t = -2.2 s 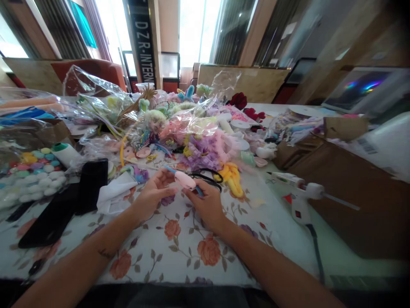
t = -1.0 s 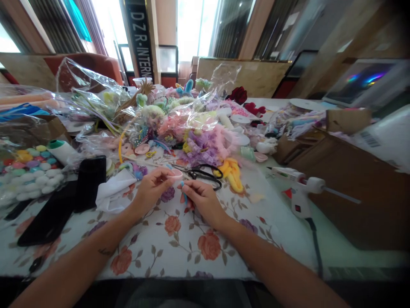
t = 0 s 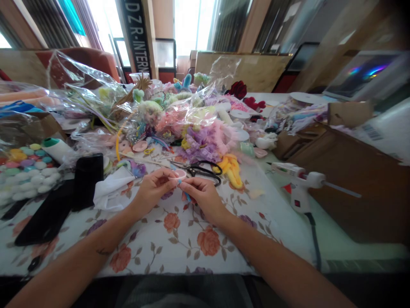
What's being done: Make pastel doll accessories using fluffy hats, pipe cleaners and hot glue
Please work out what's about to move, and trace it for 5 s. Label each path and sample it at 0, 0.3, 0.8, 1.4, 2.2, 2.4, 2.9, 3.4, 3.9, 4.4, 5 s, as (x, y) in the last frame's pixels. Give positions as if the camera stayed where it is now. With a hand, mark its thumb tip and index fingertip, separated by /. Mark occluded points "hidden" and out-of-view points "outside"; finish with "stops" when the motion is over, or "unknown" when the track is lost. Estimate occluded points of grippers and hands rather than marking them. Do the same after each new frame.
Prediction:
thin blue headband: (183, 187) (182, 186) (167, 163) (163, 162) (164, 161) (165, 161) (167, 162) (179, 165) (184, 168) (170, 154) (166, 153)
left hand: (178, 181)/(177, 179) (178, 182)/(177, 182) (177, 185)/(181, 185) (176, 184)/(183, 183) (173, 185)/(182, 183) (175, 185)/(182, 185) (177, 186)/(182, 186) (175, 188)/(185, 186) (181, 193)/(187, 192) (173, 179)/(174, 177) (170, 179)/(170, 165)
right hand: (180, 183)/(178, 188) (181, 183)/(179, 189) (183, 184)/(183, 192) (182, 181)/(182, 189) (181, 182)/(181, 186) (181, 183)/(183, 188) (182, 184)/(183, 190) (183, 182)/(182, 185) (186, 181)/(183, 186) (178, 181)/(180, 188) (181, 184)/(189, 188)

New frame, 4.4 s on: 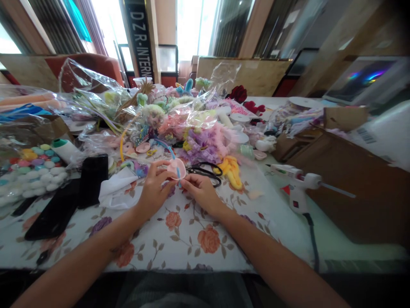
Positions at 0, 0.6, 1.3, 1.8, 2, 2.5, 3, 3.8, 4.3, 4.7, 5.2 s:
pink round fabric doll hat: (177, 169) (177, 171) (180, 171) (178, 173) (179, 173) (186, 165) (181, 166) stops
left hand: (175, 178)/(176, 177) (172, 178)/(172, 166) (105, 176)/(80, 172) (117, 166)/(88, 160) (120, 163)/(92, 156) (181, 173)/(183, 168) (181, 176)/(185, 175) (184, 182)/(191, 179) (183, 181)/(189, 180) (182, 177)/(186, 176) (183, 181)/(185, 184)
right hand: (180, 181)/(182, 187) (183, 183)/(190, 188) (183, 180)/(188, 186) (182, 181)/(188, 187) (183, 181)/(188, 186) (187, 175)/(191, 181) (184, 178)/(185, 182) (189, 183)/(194, 188) (190, 185)/(195, 190) (186, 178)/(185, 183) (190, 176)/(185, 176)

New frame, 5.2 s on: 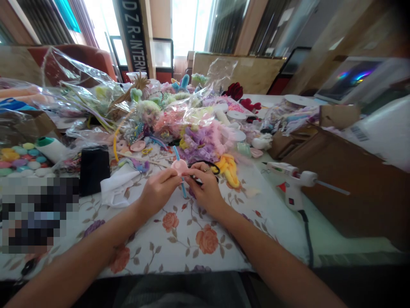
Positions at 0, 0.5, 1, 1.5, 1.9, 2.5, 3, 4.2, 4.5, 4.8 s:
pink round fabric doll hat: (180, 168) (178, 171) (174, 170) (173, 169) stops
thin blue headband: (177, 156) (175, 158) (166, 157) (165, 156) (164, 154) (161, 156) (164, 155) (160, 157) (166, 152) (163, 150)
left hand: (181, 181)/(182, 183) (179, 179)/(181, 181) (176, 177)/(177, 183) (176, 177)/(174, 186) (177, 178)/(179, 181) (176, 177)/(175, 183) (178, 180)/(180, 181) (176, 176)/(174, 182) stops
right hand: (187, 176)/(182, 176) (188, 182)/(180, 183) (182, 185)/(177, 182) (181, 183)/(179, 186) (182, 180)/(182, 184) (181, 179)/(179, 184) (182, 181)/(181, 184) (182, 181)/(178, 185) (178, 179)/(182, 184) (177, 179)/(182, 183)

